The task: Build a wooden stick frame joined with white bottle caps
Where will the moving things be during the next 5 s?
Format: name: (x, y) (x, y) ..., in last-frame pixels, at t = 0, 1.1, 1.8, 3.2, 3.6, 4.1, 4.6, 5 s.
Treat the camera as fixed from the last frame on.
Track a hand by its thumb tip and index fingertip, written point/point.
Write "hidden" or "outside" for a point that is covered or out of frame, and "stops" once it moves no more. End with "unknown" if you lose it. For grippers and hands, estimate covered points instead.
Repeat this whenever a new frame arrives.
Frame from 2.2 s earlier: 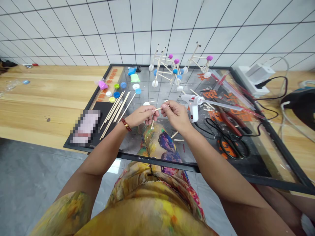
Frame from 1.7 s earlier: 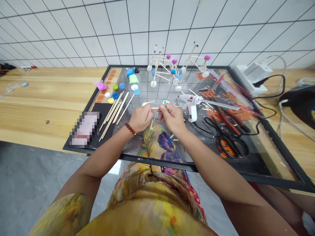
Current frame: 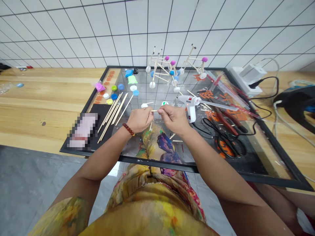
short wooden stick: (155, 111) (157, 109) (158, 110) (163, 109) stops
left hand: (152, 113)/(151, 116) (155, 111)/(152, 117) (156, 110)/(155, 119) (160, 113)/(160, 120) (156, 114)/(158, 119) (155, 114)/(159, 118) (156, 110)/(158, 113) (162, 114)/(159, 121)
right hand: (157, 110)/(158, 116) (160, 108)/(161, 114) (157, 106)/(160, 111) (158, 105)/(164, 112) (158, 107)/(161, 113) (158, 106)/(162, 112) (160, 104)/(164, 113) (158, 106)/(164, 116)

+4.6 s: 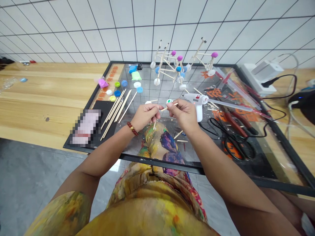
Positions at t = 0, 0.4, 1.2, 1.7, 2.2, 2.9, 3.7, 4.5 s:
short wooden stick: (168, 108) (167, 109) (166, 105) (162, 105) (161, 106) (162, 105) (160, 109) (160, 109)
left hand: (161, 108)/(163, 111) (167, 112)/(163, 120) (163, 107)/(162, 117) (155, 97)/(158, 106) (159, 101)/(157, 107) (159, 101)/(156, 110) (150, 107)/(148, 106) (155, 108)/(152, 101)
right hand: (166, 102)/(169, 111) (163, 104)/(169, 115) (166, 101)/(169, 102) (161, 107)/(165, 105) (159, 108)/(164, 108) (161, 105)/(162, 106) (159, 108)/(164, 107) (165, 109)/(161, 111)

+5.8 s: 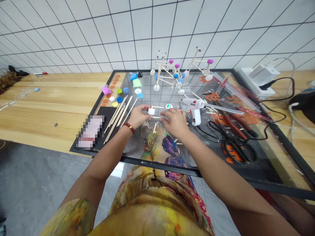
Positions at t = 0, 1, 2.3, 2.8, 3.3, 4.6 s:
short wooden stick: (158, 117) (151, 107) (157, 114) (156, 115) (156, 113) (159, 116)
white bottle cap with attached sticks: (152, 111) (142, 103) (149, 110) (149, 110) (147, 107) (146, 106)
shorter wooden stick: (155, 128) (154, 128) (163, 108) (163, 108) (162, 116) (155, 119)
left hand: (153, 118)/(152, 109) (147, 108)/(141, 102) (153, 115)/(149, 107) (153, 115)/(150, 108) (152, 112)/(148, 106) (149, 107)/(148, 104)
right hand: (162, 118)/(159, 116) (162, 124)/(154, 126) (161, 105)/(163, 111) (161, 105)/(163, 111) (158, 114)/(161, 117) (163, 121)/(160, 121)

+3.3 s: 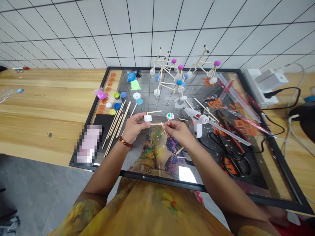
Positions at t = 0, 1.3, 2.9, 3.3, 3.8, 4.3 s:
short wooden stick: (157, 124) (160, 129) stops
shorter wooden stick: (163, 128) (157, 133) stops
white hot glue gun: (197, 119) (197, 119) hidden (181, 133) (178, 134) (181, 133)
left hand: (153, 125)/(148, 115) (150, 119)/(148, 114) (152, 119)/(150, 113) stops
right hand: (159, 126)/(162, 127) (164, 131)/(161, 129) unknown

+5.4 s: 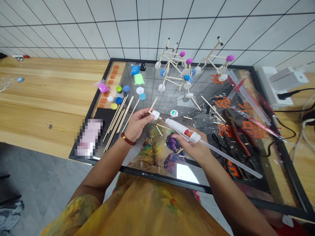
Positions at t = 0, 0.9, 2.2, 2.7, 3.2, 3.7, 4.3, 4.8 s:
white bottle cap with attached sticks: (155, 115) (154, 114) (150, 110) (148, 109) (149, 111) (150, 113) (155, 118) (154, 119)
white hot glue gun: (184, 131) (185, 133) hidden (205, 115) (206, 117) stops
left hand: (156, 116)/(153, 110) (155, 116)/(153, 110) (151, 112)/(144, 108) (149, 111)/(143, 108) (151, 111)/(146, 109) (152, 112)/(148, 110) (159, 117)/(154, 115) (158, 120)/(154, 117)

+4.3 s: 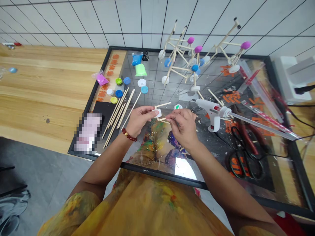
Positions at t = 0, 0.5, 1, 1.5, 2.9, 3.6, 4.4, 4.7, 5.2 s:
short wooden stick: (166, 119) (164, 120) (159, 122) stops
white bottle cap with attached sticks: (157, 113) (157, 114) (152, 116) stops
left hand: (162, 112)/(156, 110) (161, 114)/(156, 111) (156, 117)/(153, 115) (154, 115)/(152, 116) (148, 118)/(150, 108) (149, 118)/(156, 114) stops
right hand: (168, 118)/(164, 118) (165, 119)/(162, 120) (160, 121)/(158, 124) (161, 121)/(159, 123) (159, 122)/(158, 121) (160, 122)/(157, 124) (161, 122)/(158, 123) stops

